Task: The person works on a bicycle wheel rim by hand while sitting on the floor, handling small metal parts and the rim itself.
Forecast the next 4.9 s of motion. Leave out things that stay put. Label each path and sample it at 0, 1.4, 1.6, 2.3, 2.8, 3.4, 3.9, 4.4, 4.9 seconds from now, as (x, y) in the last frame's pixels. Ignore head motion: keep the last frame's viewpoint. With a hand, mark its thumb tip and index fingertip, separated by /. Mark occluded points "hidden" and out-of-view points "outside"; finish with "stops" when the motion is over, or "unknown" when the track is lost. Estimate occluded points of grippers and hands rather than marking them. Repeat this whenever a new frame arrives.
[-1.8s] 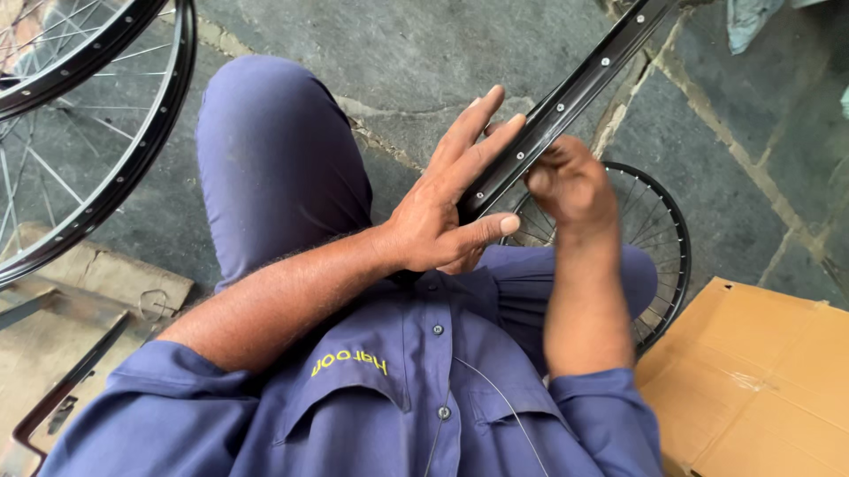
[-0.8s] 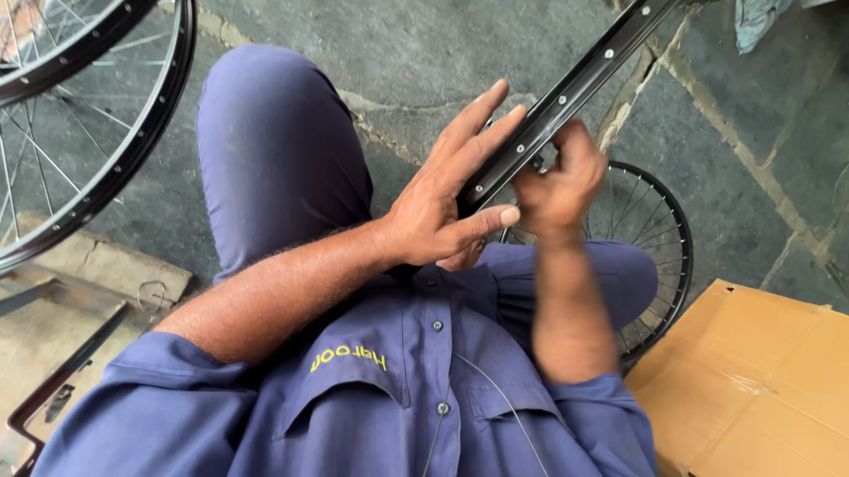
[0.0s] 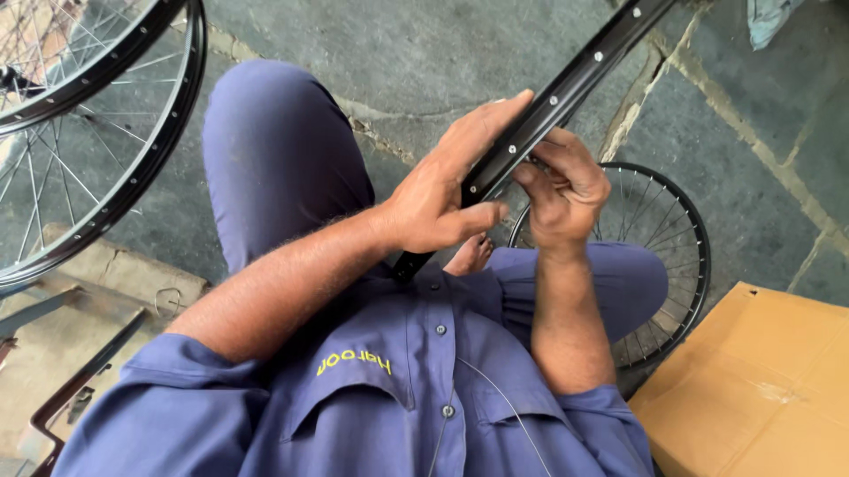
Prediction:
black spoked bicycle wheel: (537, 122) (534, 137) (537, 135) (535, 138) (535, 115) (528, 138) stops
small metal spoke wrench: (532, 159) (541, 176) (544, 164) (540, 175) (539, 185) (537, 180) (535, 176) (534, 178) (540, 170)
left hand: (497, 216)/(516, 101) (519, 229)/(511, 115) (524, 222)/(515, 112) (521, 224)/(515, 116) (554, 167)/(546, 33) (497, 226)/(509, 113) (509, 226)/(505, 122) (513, 224)/(509, 120) (514, 228)/(511, 121)
right hand: (521, 173)/(532, 152) (525, 182)/(538, 161) (517, 154)/(547, 139) (499, 155)/(537, 156) (510, 168)/(512, 158) (539, 141)/(521, 147) (511, 161)/(523, 152) (492, 168)/(532, 160) (501, 167)/(523, 134)

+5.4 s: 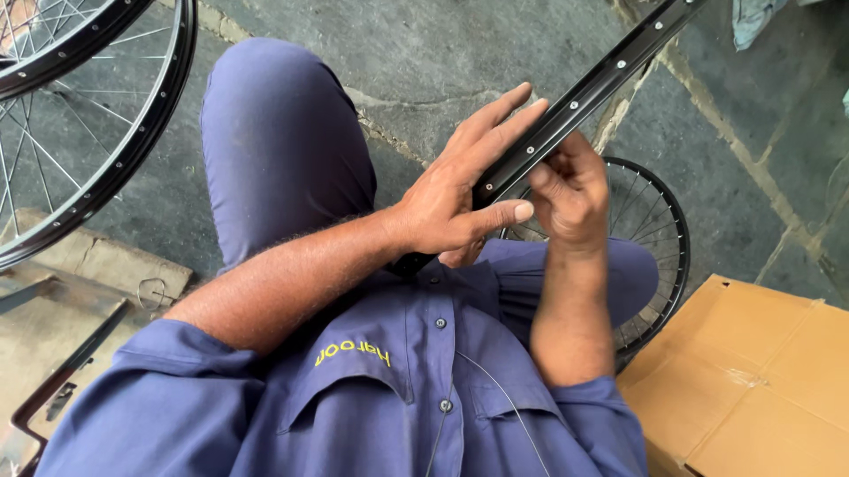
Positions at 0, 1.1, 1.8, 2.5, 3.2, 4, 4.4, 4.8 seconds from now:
black spoked bicycle wheel: (550, 130) (543, 128) (545, 128) (546, 110) (568, 124) (561, 120) (555, 120) (553, 114)
left hand: (524, 219)/(526, 111) (523, 211)/(520, 108) (523, 213)/(520, 108) (563, 155)/(569, 30) (497, 220)/(530, 109) (514, 220)/(528, 108) stops
right hand: (537, 170)/(538, 132) (520, 146)/(532, 142) (517, 148)/(531, 140) (530, 151)/(526, 145) (546, 146)/(537, 137) (539, 165)/(530, 144) (508, 153)/(543, 139) (516, 141)/(547, 131)

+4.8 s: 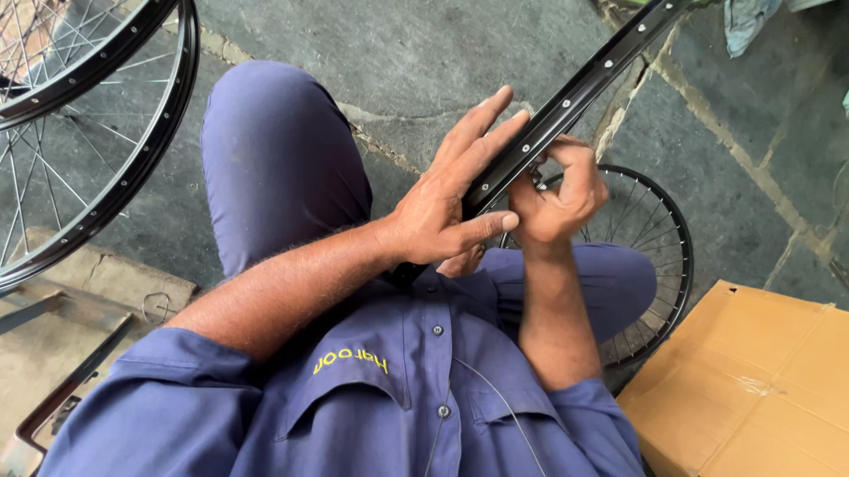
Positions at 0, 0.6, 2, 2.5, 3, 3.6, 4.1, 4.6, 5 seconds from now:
small metal spoke wrench: (537, 174) (535, 173) (549, 179) (560, 166) (530, 161) (535, 184) (541, 168) (548, 167) (537, 182)
left hand: (513, 229)/(513, 122) (511, 229)/(506, 128) (514, 237)/(516, 139) (551, 159)/(580, 40) (489, 229)/(510, 118) (519, 240)/(525, 120) (521, 236)/(519, 128) (519, 228)/(526, 119) (514, 233)/(524, 124)
right hand: (512, 154)/(541, 144) (533, 183)/(521, 142) (521, 170)/(534, 148) (537, 169)/(578, 140) (549, 155)/(534, 129) (537, 168)/(553, 137) (516, 165)/(514, 126) (524, 137)/(551, 134) (548, 170)/(551, 132)

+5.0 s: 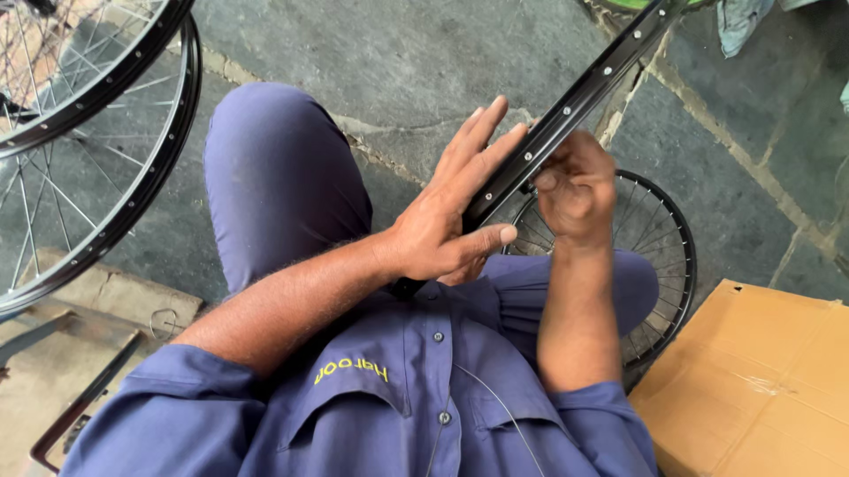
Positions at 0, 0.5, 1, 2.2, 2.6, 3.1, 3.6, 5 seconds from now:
black spoked bicycle wheel: (544, 136) (544, 139) (543, 135) (538, 135) (543, 138) (544, 138) (540, 137) (557, 154)
small metal spoke wrench: (533, 184) (544, 167) (539, 171) (530, 176) (539, 178) (538, 175) (541, 173) (549, 195)
left hand: (511, 236)/(516, 128) (511, 236)/(509, 135) (514, 234)/(512, 132) (505, 236)/(505, 130) (508, 235)/(506, 132) (511, 237)/(509, 133) (509, 236)/(503, 133) (517, 245)/(524, 145)
right hand: (544, 171)/(546, 134) (507, 177)/(489, 146) (527, 176)/(516, 142) (542, 159)/(530, 152) (506, 154)/(542, 160) (514, 172)/(523, 137) (518, 158)/(529, 149) (513, 179)/(550, 158)

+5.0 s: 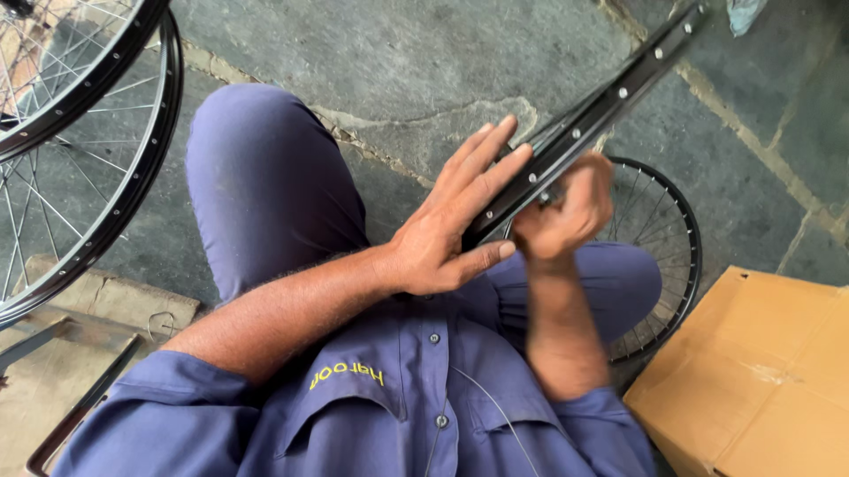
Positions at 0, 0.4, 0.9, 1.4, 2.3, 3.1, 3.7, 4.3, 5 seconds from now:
black spoked bicycle wheel: (554, 156) (562, 155) (564, 153) (543, 143) (529, 150) (532, 148) (537, 146) (543, 152) (543, 152)
small metal spoke wrench: (547, 196) (556, 191) (547, 192) (534, 183) (532, 180) (534, 178) hidden hidden (536, 189)
left hand: (513, 249)/(520, 147) (512, 254)/(522, 153) (517, 253)/(528, 143) (485, 221)/(514, 104) (487, 246)/(498, 138) (488, 245)/(500, 138) (487, 247)/(500, 143) stops
right hand: (510, 179)/(547, 158) (537, 189)/(539, 166) (518, 170)/(540, 158) (533, 193)/(546, 179) (511, 180)/(525, 162) (508, 168)/(526, 143) (522, 186)/(519, 142) (497, 144)/(512, 133) (510, 165)/(533, 163)

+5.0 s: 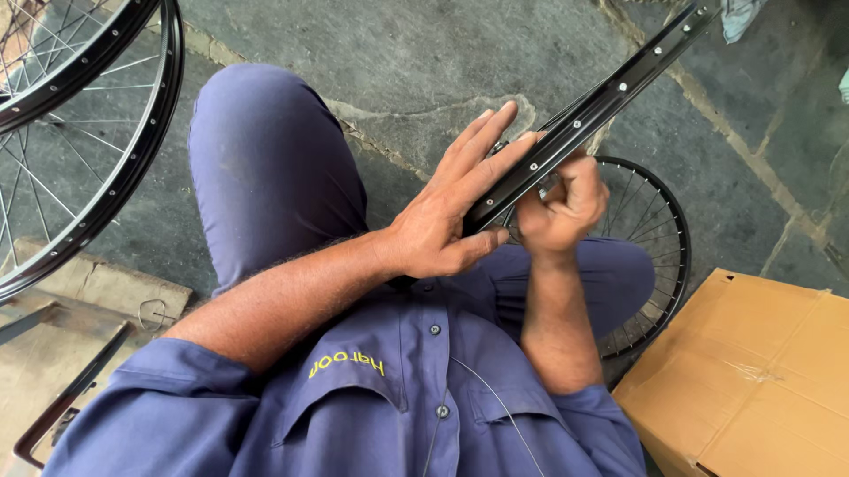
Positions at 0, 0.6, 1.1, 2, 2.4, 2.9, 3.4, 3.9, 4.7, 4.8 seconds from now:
black spoked bicycle wheel: (556, 146) (581, 135) (593, 148) (593, 157) stops
small metal spoke wrench: (545, 184) (552, 196) (553, 170) (566, 183) (564, 191) (572, 188) (568, 185) (569, 196) (564, 189) (573, 184)
left hand: (498, 241)/(518, 141) (563, 173)/(607, 57) (513, 222)/(566, 129) (507, 237)/(567, 145) stops
right hand: (520, 160)/(542, 159) (529, 190)/(541, 171) (548, 174)/(555, 154) (562, 188)/(540, 161) (537, 192)/(525, 164) (560, 197)/(549, 165) (554, 179)/(557, 166) (547, 163)/(567, 184) (540, 172)/(554, 166) (559, 182)/(558, 163)

